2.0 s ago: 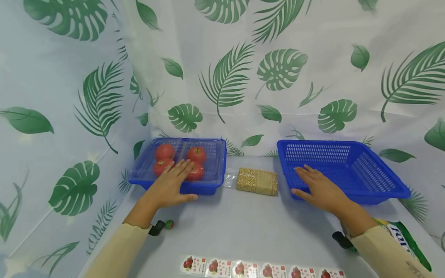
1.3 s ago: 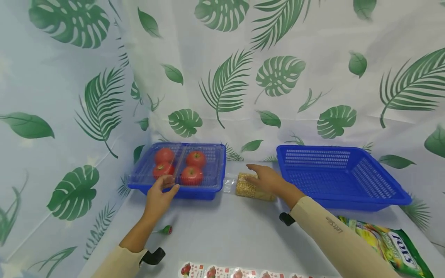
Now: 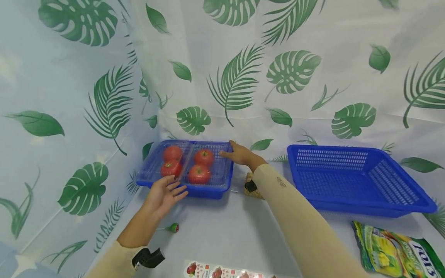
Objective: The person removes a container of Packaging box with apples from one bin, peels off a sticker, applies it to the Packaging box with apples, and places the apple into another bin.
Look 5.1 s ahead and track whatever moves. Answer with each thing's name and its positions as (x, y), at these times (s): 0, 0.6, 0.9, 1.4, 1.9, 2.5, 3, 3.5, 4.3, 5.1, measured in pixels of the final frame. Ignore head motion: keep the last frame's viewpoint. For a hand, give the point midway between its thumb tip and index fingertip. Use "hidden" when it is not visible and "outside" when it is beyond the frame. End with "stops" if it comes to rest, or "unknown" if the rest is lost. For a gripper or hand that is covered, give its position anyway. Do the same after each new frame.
clear plastic box with two apples: (208, 164) (207, 164) (208, 164) (207, 161) (210, 161) (213, 163) (227, 165) (246, 184) (265, 208) (267, 224)
left hand: (180, 176) (181, 176) (179, 176) (178, 178) (183, 175) (200, 175) (203, 172) (215, 181) (232, 199) (237, 203)
right hand: (233, 146) (232, 149) (232, 148) (231, 140) (235, 134) (241, 130) (263, 138) (283, 167) (309, 206) (316, 227)

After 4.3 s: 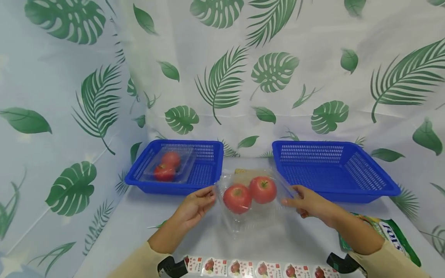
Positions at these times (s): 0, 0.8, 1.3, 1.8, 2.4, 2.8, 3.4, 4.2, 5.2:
clear plastic box with two apples: (252, 198) (254, 213) stops
white apple label sticker: (192, 264) (192, 264) (192, 264) (192, 264) (192, 264) (192, 264) (192, 264) (192, 264) (217, 250)
strip of apple stickers: (259, 269) (259, 269) (259, 269) (259, 269) (259, 269) (259, 269) (259, 269) (259, 269) (255, 256)
left hand: (221, 192) (227, 197) (227, 197) (227, 197) (224, 201) (210, 224) (206, 261) (209, 267) (235, 244)
right hand: (293, 195) (299, 214) (298, 221) (295, 224) (296, 222) (288, 217) (254, 237) (241, 251) (234, 244)

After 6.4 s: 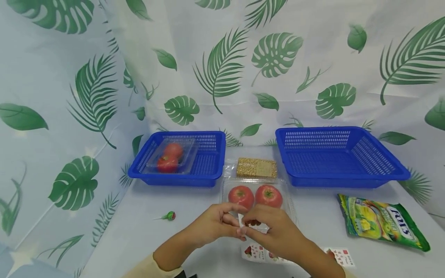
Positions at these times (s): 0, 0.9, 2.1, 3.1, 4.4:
white apple label sticker: (244, 224) (243, 229) (244, 240) (261, 219) (256, 201)
strip of apple stickers: (268, 253) (271, 259) (272, 263) (262, 258) (272, 258)
left hand: (253, 221) (244, 226) (233, 239) (207, 247) (247, 215)
right hand: (249, 227) (254, 230) (257, 239) (273, 210) (263, 191)

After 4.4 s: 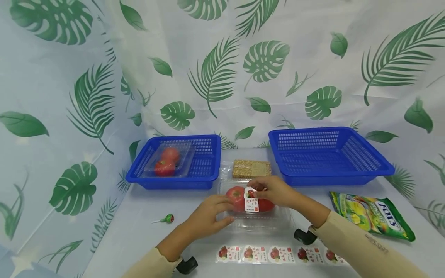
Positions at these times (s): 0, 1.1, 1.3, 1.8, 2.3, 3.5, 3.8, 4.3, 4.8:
left hand: (243, 213) (255, 215) (256, 214) (257, 215) (257, 207) (250, 197) (258, 191) (259, 186) (255, 185)
right hand: (258, 190) (257, 191) (257, 191) (260, 195) (265, 212) (273, 215) (281, 205) (289, 208) (294, 203)

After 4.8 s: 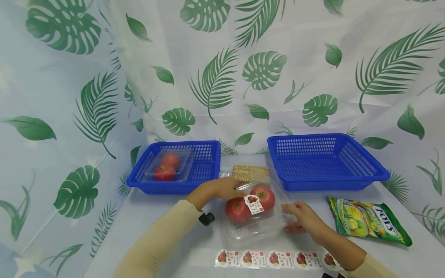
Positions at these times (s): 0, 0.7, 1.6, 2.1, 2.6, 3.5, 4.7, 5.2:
clear plastic box with two apples: (253, 211) (255, 212) (261, 183) (267, 177) (271, 172) (291, 157) (327, 149) (338, 152)
white apple label sticker: (254, 204) (257, 203) (263, 173) (268, 167) (271, 162) (294, 146) (328, 137) (337, 143)
left hand: (253, 190) (243, 198) (249, 176) (255, 174) (259, 171) (275, 173) (287, 167) (287, 167)
right hand: (293, 207) (295, 190) (297, 171) (296, 171) (297, 170) (320, 154) (354, 143) (368, 144)

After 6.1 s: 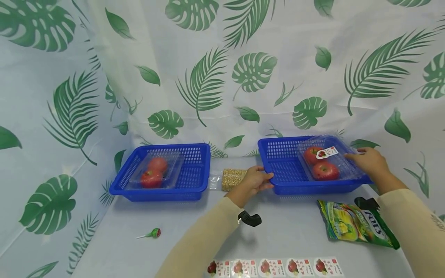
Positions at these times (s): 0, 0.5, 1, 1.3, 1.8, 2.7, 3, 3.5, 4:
clear plastic box with two apples: (155, 171) (155, 171) (155, 171) (155, 171) (155, 171) (157, 170) (158, 169) (158, 164) (169, 160)
left hand: (277, 172) (269, 173) (235, 163) (208, 159) (173, 153) (159, 159) (158, 161) (157, 154) (161, 149)
right hand: (361, 152) (352, 152) (306, 153) (277, 158) (229, 165) (182, 172) (176, 178) (186, 165) (197, 156)

